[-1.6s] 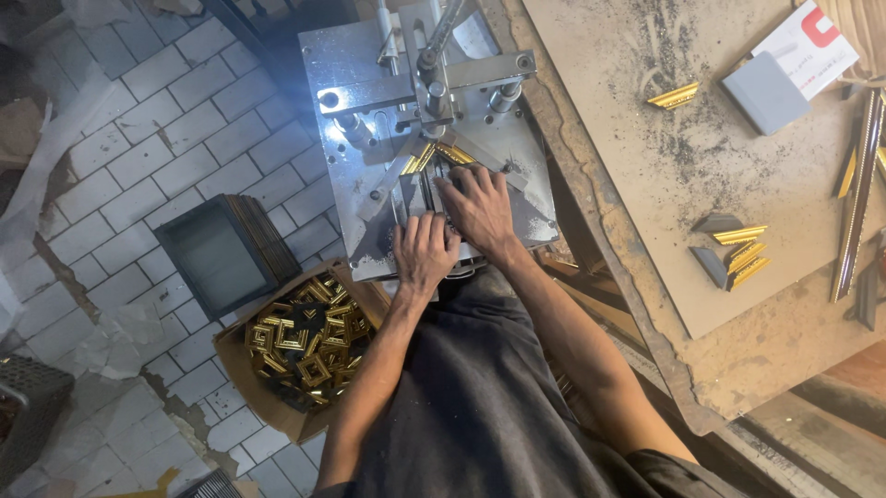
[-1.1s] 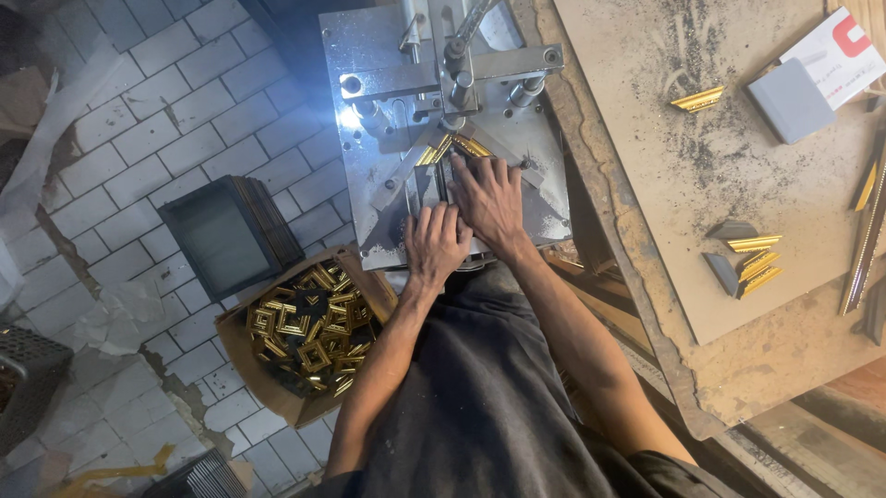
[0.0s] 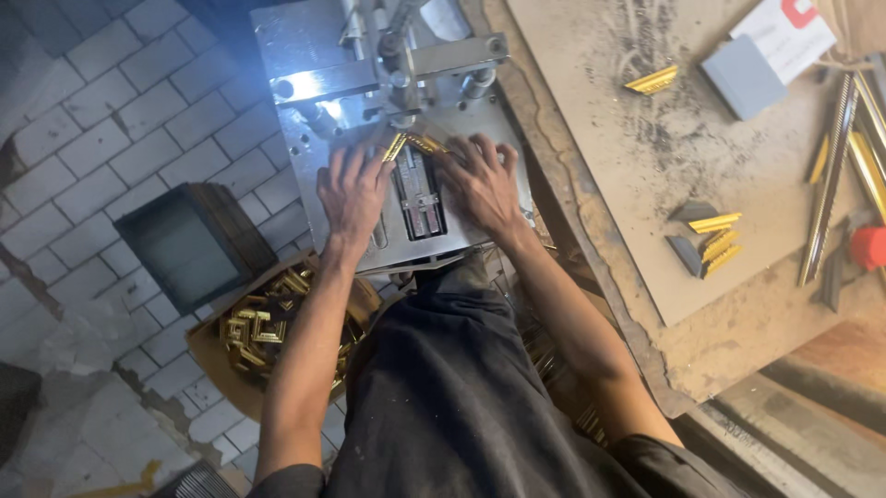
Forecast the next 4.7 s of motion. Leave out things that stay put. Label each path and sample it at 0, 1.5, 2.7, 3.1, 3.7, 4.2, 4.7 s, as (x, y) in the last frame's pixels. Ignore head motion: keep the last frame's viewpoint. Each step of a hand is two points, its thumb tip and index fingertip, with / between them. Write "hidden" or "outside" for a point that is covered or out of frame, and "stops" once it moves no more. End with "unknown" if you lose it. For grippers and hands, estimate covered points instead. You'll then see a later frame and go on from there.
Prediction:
gold moulding piece: (395, 147) (390, 172) (391, 165) (397, 223) stops
gold moulding piece: (426, 144) (418, 168) (410, 153) (429, 218) stops
gold moulding piece: (694, 212) hidden (346, 212) (380, 161) (395, 149) stops
gold moulding piece: (714, 221) (694, 232) hidden (440, 188) (434, 183) (420, 145) (420, 145)
left hand: (392, 165)/(382, 148) (377, 211)/(353, 186) (352, 228)/(340, 205) (391, 197)/(376, 174) (392, 166)/(386, 150) (396, 172)/(387, 156) (399, 175)/(386, 166)
right hand: (449, 179)/(440, 151) (677, 238)/(695, 198) (426, 196)/(417, 162) (449, 196)/(459, 189) (451, 194)/(451, 177) (432, 163)/(437, 153) (432, 162)/(438, 154)

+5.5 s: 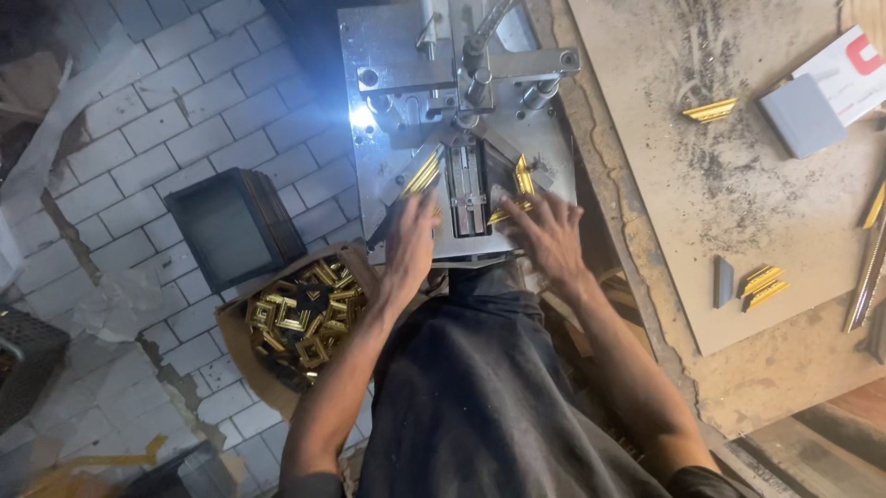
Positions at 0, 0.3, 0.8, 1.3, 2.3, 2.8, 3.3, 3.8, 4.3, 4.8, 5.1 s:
gold moulding piece: (507, 212) (457, 185) (460, 188) (457, 193) (460, 187) (446, 224) hidden hidden hidden hidden hidden
gold moulding piece: (523, 177) (483, 193) (481, 194) (475, 187) (479, 183) (470, 216) hidden hidden hidden hidden hidden
gold moulding piece: (424, 172) (449, 155) (451, 159) (450, 164) (452, 156) (433, 194) hidden hidden hidden hidden hidden
gold moulding piece: (491, 154) (496, 154) (485, 160) (480, 159) (483, 156) (457, 187) hidden hidden hidden hidden hidden
gold moulding piece with grey back: (723, 281) (723, 281) (723, 281) (723, 281) (723, 281) (723, 281) (723, 281) (723, 276) (712, 249) (535, 214) (441, 195)
gold moulding piece: (761, 278) (761, 278) (761, 278) (761, 278) (761, 278) (761, 278) (761, 278) (759, 274) (643, 242) (517, 208) (502, 202)
left hand: (435, 216)/(439, 190) (439, 179)/(452, 164) (440, 184)/(453, 172) (437, 189)/(450, 180) (441, 183)/(452, 174) (429, 234)/(430, 213) (336, 336)/(304, 318) (336, 290)/(304, 265) (368, 281)/(347, 257) (431, 227)/(431, 208) (430, 214)/(436, 196)
right hand: (505, 236)/(504, 210) (495, 205)/(482, 184) (493, 197)/(483, 182) (484, 186)/(481, 167) (489, 189)/(489, 174) (497, 183)/(502, 163) (533, 206)/(538, 190) (708, 280)/(737, 272) (700, 272)/(714, 261) (517, 237)/(522, 206) (509, 238)/(515, 204)

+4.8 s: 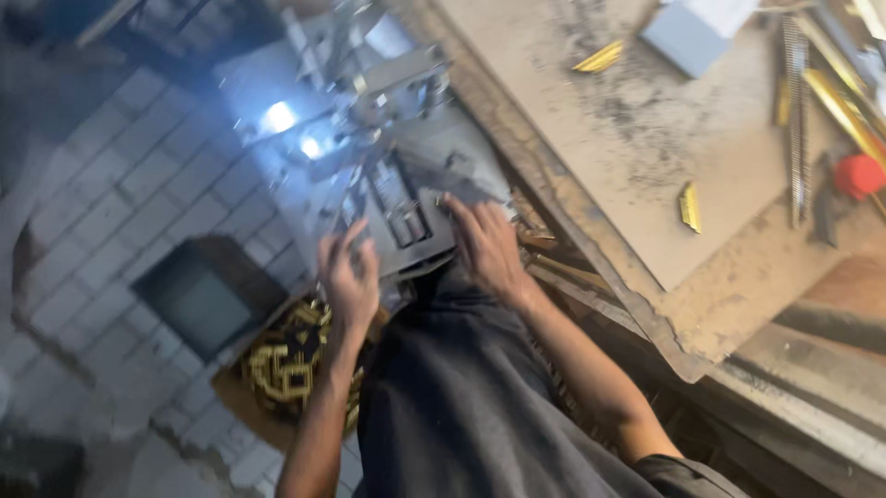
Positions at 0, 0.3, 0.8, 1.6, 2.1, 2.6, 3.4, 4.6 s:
gold moulding piece with grey back: (464, 202) (371, 211) (368, 165) (369, 179) stops
gold moulding piece: (443, 202) (431, 200) (392, 156) (401, 170) stops
gold moulding piece: (689, 206) (689, 206) (689, 206) (689, 206) (672, 164) (566, 194) (407, 238) (363, 163)
gold moulding piece: (599, 57) (599, 57) (599, 57) (599, 57) (599, 57) (588, 81) (435, 235) (391, 155)
left hand: (369, 245)/(363, 227) (370, 231)/(369, 213) (374, 180)/(358, 170) (366, 211)/(345, 195) (352, 229)/(321, 211) (344, 230)/(320, 215) (415, 243)/(418, 226) (377, 177)/(355, 179)
right hand: (453, 229)/(447, 199) (450, 231)/(443, 198) (411, 166)/(404, 155) (447, 181)/(453, 157) (657, 173)/(668, 167) (586, 93)/(599, 90) (445, 228)/(439, 215) (414, 174)/(407, 162)

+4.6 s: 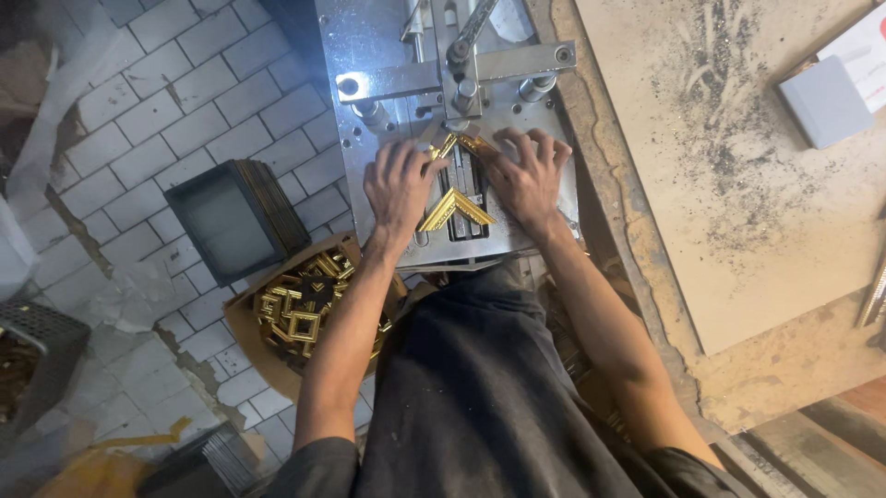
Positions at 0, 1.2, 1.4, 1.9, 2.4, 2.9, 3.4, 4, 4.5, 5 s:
gold moulding piece with grey back: (438, 210) (450, 179) (451, 187) (450, 197) (452, 195) (459, 225) (448, 186) (451, 183) (312, 360) hidden
gold moulding piece: (472, 208) (474, 184) (472, 184) (470, 188) (471, 185) (485, 202) (469, 182) (471, 177) (320, 338) hidden
gold moulding piece: (444, 145) (444, 145) (444, 151) (443, 160) (443, 159) (444, 207) (437, 155) (445, 149) (283, 359) hidden
gold moulding piece: (472, 142) (474, 142) (472, 150) (474, 157) (477, 158) (464, 176) (476, 149) (480, 148) (296, 334) hidden
left hand: (449, 160)/(426, 156) (428, 173)/(445, 160) (432, 181)/(446, 166) (437, 183)/(447, 176) (435, 185)/(443, 177) (440, 199)/(454, 189) (424, 183)/(445, 168) (433, 182)/(448, 165) (336, 357)/(311, 339) (436, 446)/(410, 432)
right hand: (490, 169)/(487, 155) (494, 185)/(481, 166) (485, 182)/(475, 161) (485, 190)/(479, 170) (488, 184)/(480, 167) (472, 219)/(479, 197) (478, 198)/(478, 177) (487, 189)/(485, 169) (494, 169)/(495, 148) (505, 299)/(500, 297)

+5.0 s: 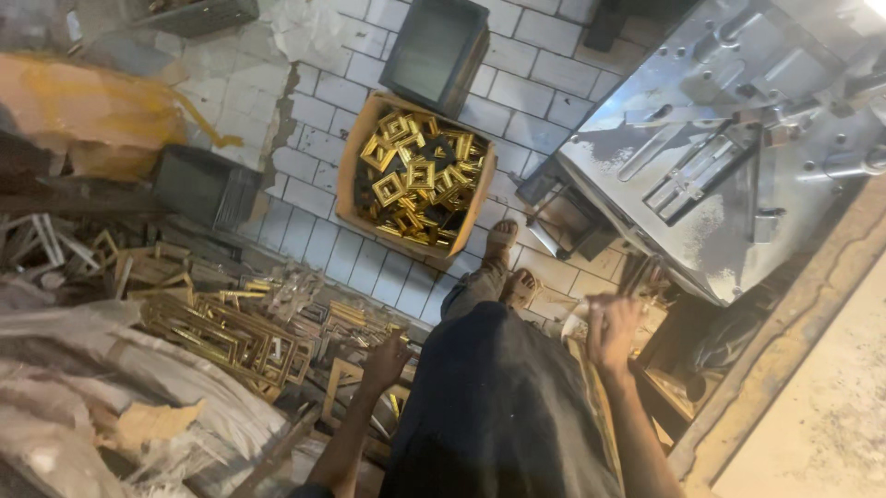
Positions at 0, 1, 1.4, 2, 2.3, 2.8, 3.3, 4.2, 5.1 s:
left hand: (421, 342)/(412, 314) (345, 375)/(340, 367) (238, 351)/(240, 349) (183, 268)/(188, 264) (151, 229)/(158, 223) (152, 214)/(162, 206) (214, 217)/(222, 208) (91, 125)/(107, 138) (37, 63)/(56, 79)
right hand: (598, 306)/(593, 301) (435, 248)/(442, 243) (342, 239)/(355, 239) (312, 193)/(323, 196) (320, 206)/(330, 212) (258, 324)/(270, 326) (339, 333)/(337, 335) (262, 196)/(276, 208) outside

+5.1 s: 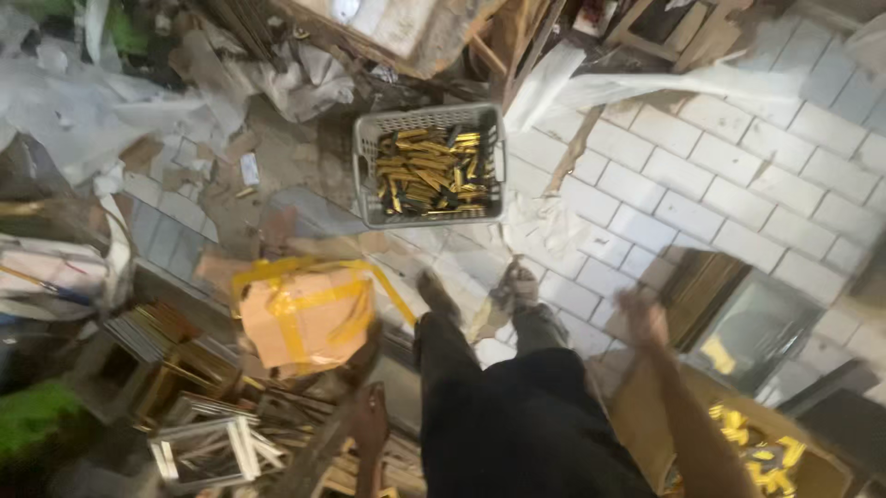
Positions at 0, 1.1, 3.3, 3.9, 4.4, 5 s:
grey plastic basket of gold mouldings: (429, 166) (429, 166) (527, 347) (500, 442) outside outside
left hand: (382, 374)/(379, 371) (393, 191)/(377, 180) (584, 213)/(572, 195) (632, 338)/(620, 318) outside/(685, 483) outside
right hand: (621, 287)/(606, 290) (540, 228)/(540, 234) (480, 497)/(466, 485) outside outside outside

